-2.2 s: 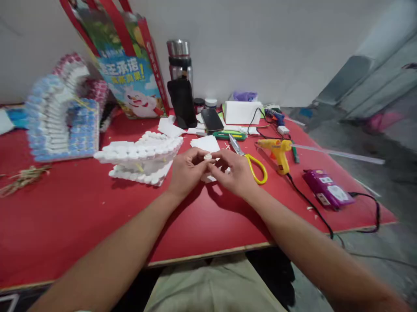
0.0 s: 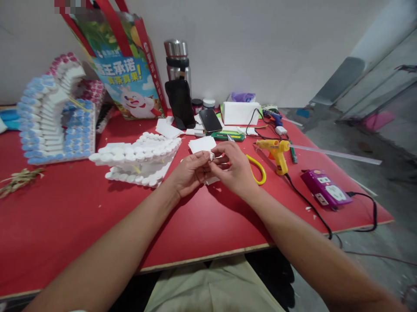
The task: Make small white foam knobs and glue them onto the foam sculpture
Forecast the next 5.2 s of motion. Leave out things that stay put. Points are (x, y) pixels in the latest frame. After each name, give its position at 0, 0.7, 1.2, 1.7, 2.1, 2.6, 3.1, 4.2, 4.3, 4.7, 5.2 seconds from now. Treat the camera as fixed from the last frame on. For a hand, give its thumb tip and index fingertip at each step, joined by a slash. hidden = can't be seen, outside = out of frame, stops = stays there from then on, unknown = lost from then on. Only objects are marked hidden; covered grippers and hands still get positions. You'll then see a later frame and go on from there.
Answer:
small white foam knob: (211, 156) (213, 158) (206, 154) (207, 153) (205, 149) (205, 153) stops
scissors with red and yellow handles: (249, 161) (249, 161) (249, 161) (243, 160) (253, 159) (233, 168) (230, 169) (238, 163) (240, 162) (243, 160) (234, 166)
left hand: (213, 155)/(211, 161) (213, 157)/(212, 159) (209, 155)/(207, 149) (207, 156)/(208, 149) (203, 154)/(202, 149) (205, 155)/(203, 150) (211, 157)/(208, 152) (212, 156)/(209, 151) (211, 156)/(209, 149) (209, 153)/(211, 150) (208, 156)/(207, 151)
right hand: (213, 161)/(213, 156) (214, 159)/(209, 156) (225, 158)/(226, 145) (246, 172)/(245, 161) (242, 170)/(249, 158) (227, 184)/(232, 166) (223, 179)/(229, 166) (229, 169)/(235, 163) (232, 167)/(237, 161) (231, 171)/(238, 156) (223, 180)/(231, 158)

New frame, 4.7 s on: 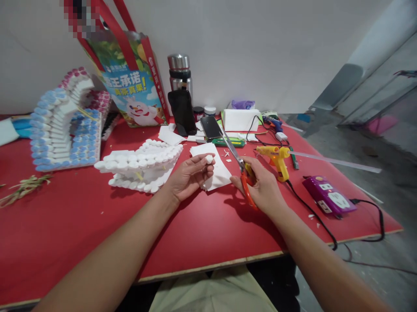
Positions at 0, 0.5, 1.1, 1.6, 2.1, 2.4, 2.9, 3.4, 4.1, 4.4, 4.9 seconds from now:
scissors with red and yellow handles: (243, 167) (234, 174) (234, 177) (234, 178) (249, 167) (249, 162) (237, 175) (235, 175) (236, 176) (248, 164) (250, 162)
left hand: (210, 160)/(212, 157) (209, 163)/(208, 158) (210, 167)/(210, 163) (212, 166)/(210, 164) (210, 166)/(212, 157) (212, 165)/(214, 156) (210, 162)/(210, 154) (213, 164)/(211, 158) (213, 164)/(210, 158) (211, 165)/(212, 157) (219, 169)/(215, 161)
right hand: (231, 178)/(238, 163) (224, 187)/(231, 165) (223, 187)/(230, 169) (227, 185)/(230, 171) (250, 173)/(252, 162) (244, 170)/(250, 157) (225, 192)/(232, 168) (225, 189)/(230, 168) (228, 185)/(229, 170) (239, 170)/(244, 162) (243, 169)/(250, 157)

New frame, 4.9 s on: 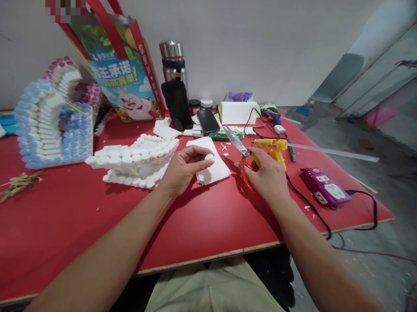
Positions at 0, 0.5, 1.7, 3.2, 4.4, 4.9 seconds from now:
small white foam knob: (209, 158) (210, 162) (214, 160) (211, 156) (182, 161) (178, 157)
left hand: (214, 163)/(210, 154) (214, 166)/(213, 150) (218, 165)/(214, 151) (216, 160)/(211, 153) (182, 162)/(181, 167) (176, 158)/(175, 163)
right hand: (240, 163)/(247, 150) (246, 167)/(249, 155) (214, 157)/(222, 166) (218, 157)/(224, 170) unknown

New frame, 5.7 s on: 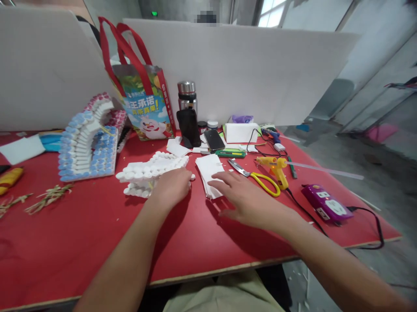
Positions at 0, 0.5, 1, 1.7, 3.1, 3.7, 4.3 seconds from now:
thin white sheet: (212, 173) (214, 174) (228, 163) (224, 185) (229, 189) stops
left hand: (186, 183)/(187, 187) (202, 169)/(201, 169) (210, 165)/(203, 151) (217, 176)/(214, 160) (209, 167)/(218, 170) (218, 176)/(219, 177) (214, 172)/(218, 172)
right hand: (220, 211)/(209, 188) (220, 182)/(216, 184) (245, 155)/(247, 157) (225, 176)/(227, 178) (232, 173)/(225, 174) (225, 177)/(221, 172) (228, 176)/(223, 176)

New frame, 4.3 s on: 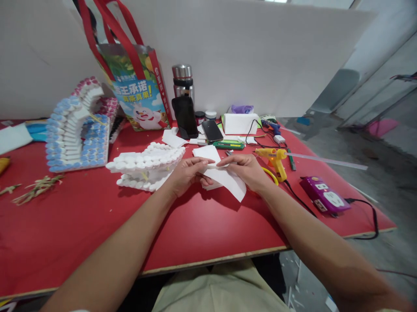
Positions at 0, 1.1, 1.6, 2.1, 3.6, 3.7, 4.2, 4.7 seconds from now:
thin white sheet: (226, 179) (224, 177) (217, 173) (230, 187) (234, 181) (233, 181) (233, 177) (227, 177)
left hand: (210, 163)/(214, 163) (210, 165)/(213, 163) (204, 160)/(206, 162) (211, 170)/(215, 171) (204, 164)/(208, 167) (203, 163)/(208, 166) (208, 156)/(210, 156) (214, 170)/(211, 175)
right hand: (224, 167)/(219, 167) (220, 169)/(216, 165) (224, 166)/(219, 164) (233, 150)/(222, 151) (210, 166)/(215, 169) (210, 166)/(215, 167) (215, 160)/(220, 163) (215, 172)/(221, 173)

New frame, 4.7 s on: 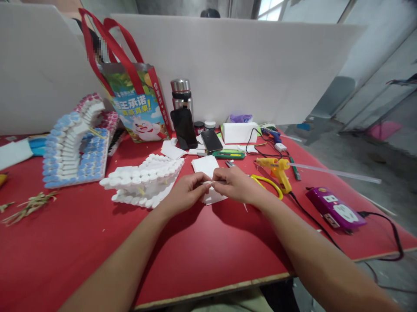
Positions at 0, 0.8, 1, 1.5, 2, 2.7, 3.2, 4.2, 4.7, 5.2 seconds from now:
thin white sheet: (228, 191) (237, 198) (225, 192) (232, 198) (231, 201) (226, 199) (221, 202) (221, 196) (224, 195) (225, 195)
left hand: (214, 184)/(212, 189) (211, 183)/(211, 187) (209, 173)/(210, 191) (212, 183)/(208, 191) (209, 180)/(206, 189) (206, 181)/(206, 185) (208, 182)/(213, 172) (207, 172)/(210, 172) (208, 173)/(211, 172) (207, 176)/(211, 177)
right hand: (215, 185)/(222, 187) (213, 182)/(220, 186) (214, 182)/(220, 186) (214, 184)/(219, 189) (214, 180)/(219, 185) (213, 178)/(218, 185) (212, 177)/(217, 182) (208, 169)/(207, 175) (209, 173)/(213, 175) (209, 175)/(213, 179)

